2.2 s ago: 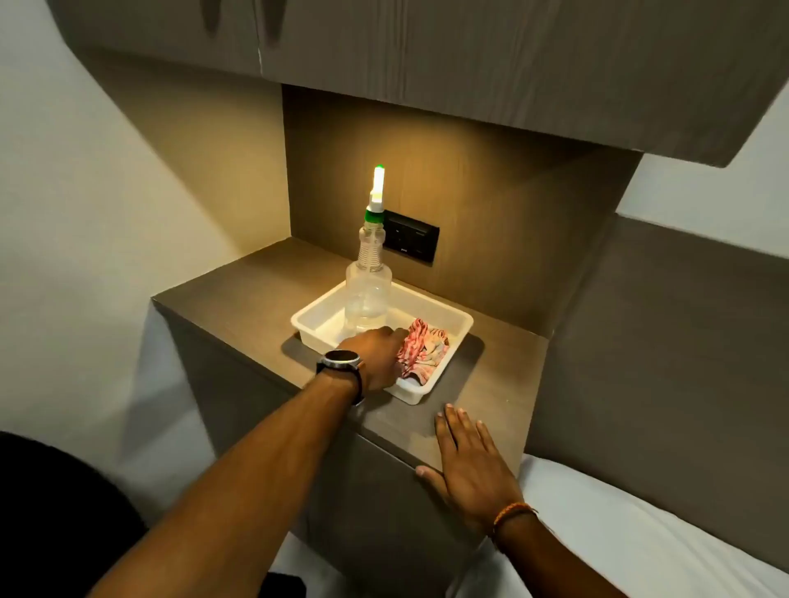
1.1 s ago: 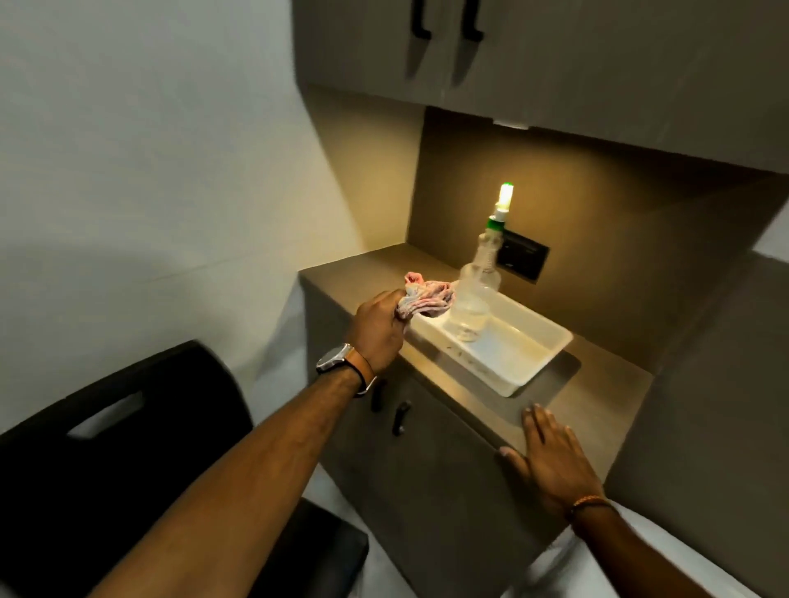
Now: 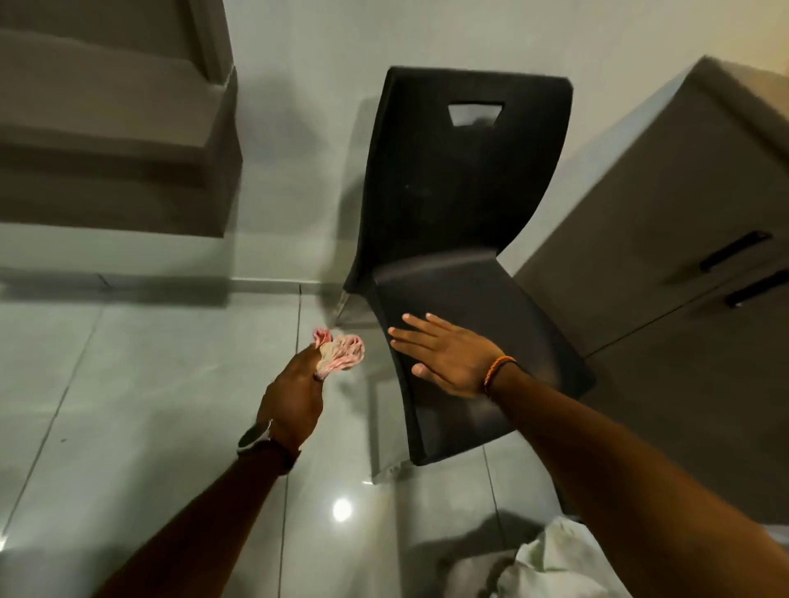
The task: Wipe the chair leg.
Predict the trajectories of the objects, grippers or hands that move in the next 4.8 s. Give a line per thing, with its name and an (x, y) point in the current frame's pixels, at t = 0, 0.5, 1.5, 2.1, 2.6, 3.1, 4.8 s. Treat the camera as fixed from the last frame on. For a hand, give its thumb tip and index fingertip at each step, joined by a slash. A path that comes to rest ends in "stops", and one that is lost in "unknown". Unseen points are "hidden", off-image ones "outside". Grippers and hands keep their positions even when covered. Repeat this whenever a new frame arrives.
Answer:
pink and white cloth: (338, 351) (401, 461) (402, 459) (405, 458) (387, 463) (405, 455) (395, 439)
left hand: (319, 376)/(321, 347) (407, 495)/(392, 452) (411, 462)/(401, 435) (416, 465)/(397, 439) (392, 477)/(389, 446) (418, 461)/(407, 434) (387, 450)/(397, 436)
right hand: (412, 365)/(394, 336) (402, 411)/(391, 401) (400, 406)/(389, 394) stops

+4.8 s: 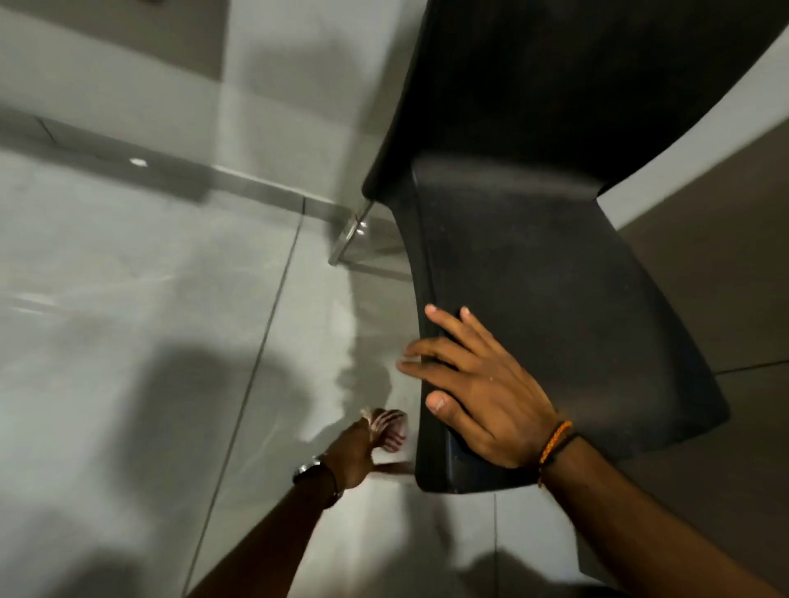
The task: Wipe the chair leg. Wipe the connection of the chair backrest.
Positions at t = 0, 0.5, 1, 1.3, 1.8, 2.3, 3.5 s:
pink and white cloth: (387, 429) (276, 218) (341, 185) (361, 185) (350, 219) (368, 198) (353, 217)
left hand: (372, 442)/(390, 424) (277, 245)/(279, 214) (334, 227)/(333, 174) (362, 219)/(363, 161) (350, 240)/(354, 205) (369, 221)/(372, 185) (346, 235)/(360, 201)
right hand: (427, 384)/(404, 358) (435, 259)/(415, 216) (410, 251)/(395, 257) (414, 239)/(392, 257) (414, 240)/(391, 253) (415, 223)/(394, 249) (416, 227)/(391, 247)

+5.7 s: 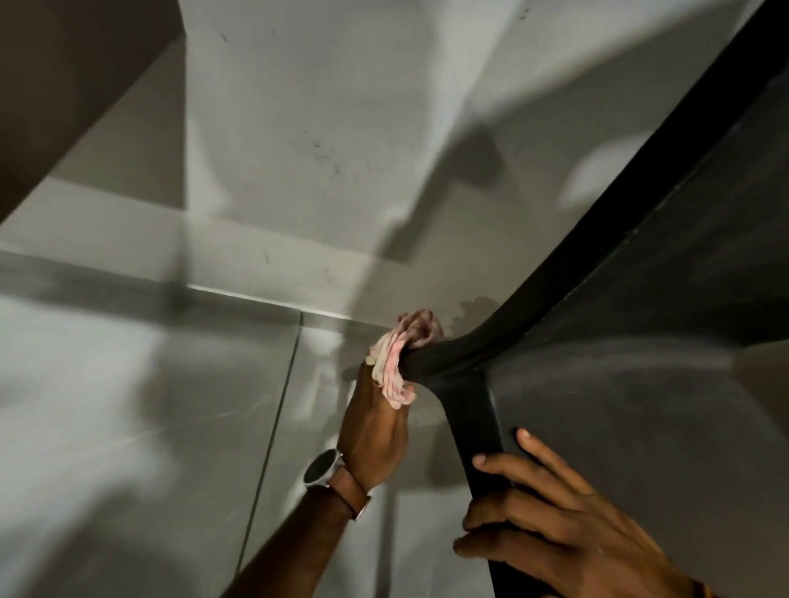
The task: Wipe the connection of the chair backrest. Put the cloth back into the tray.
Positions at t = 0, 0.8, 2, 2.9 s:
pink and white cloth: (399, 354) (330, 362) hidden hidden
left hand: (403, 381)/(401, 330) (318, 410)/(333, 390) unknown
right hand: (491, 541)/(451, 523) (511, 569)/(458, 521) unknown

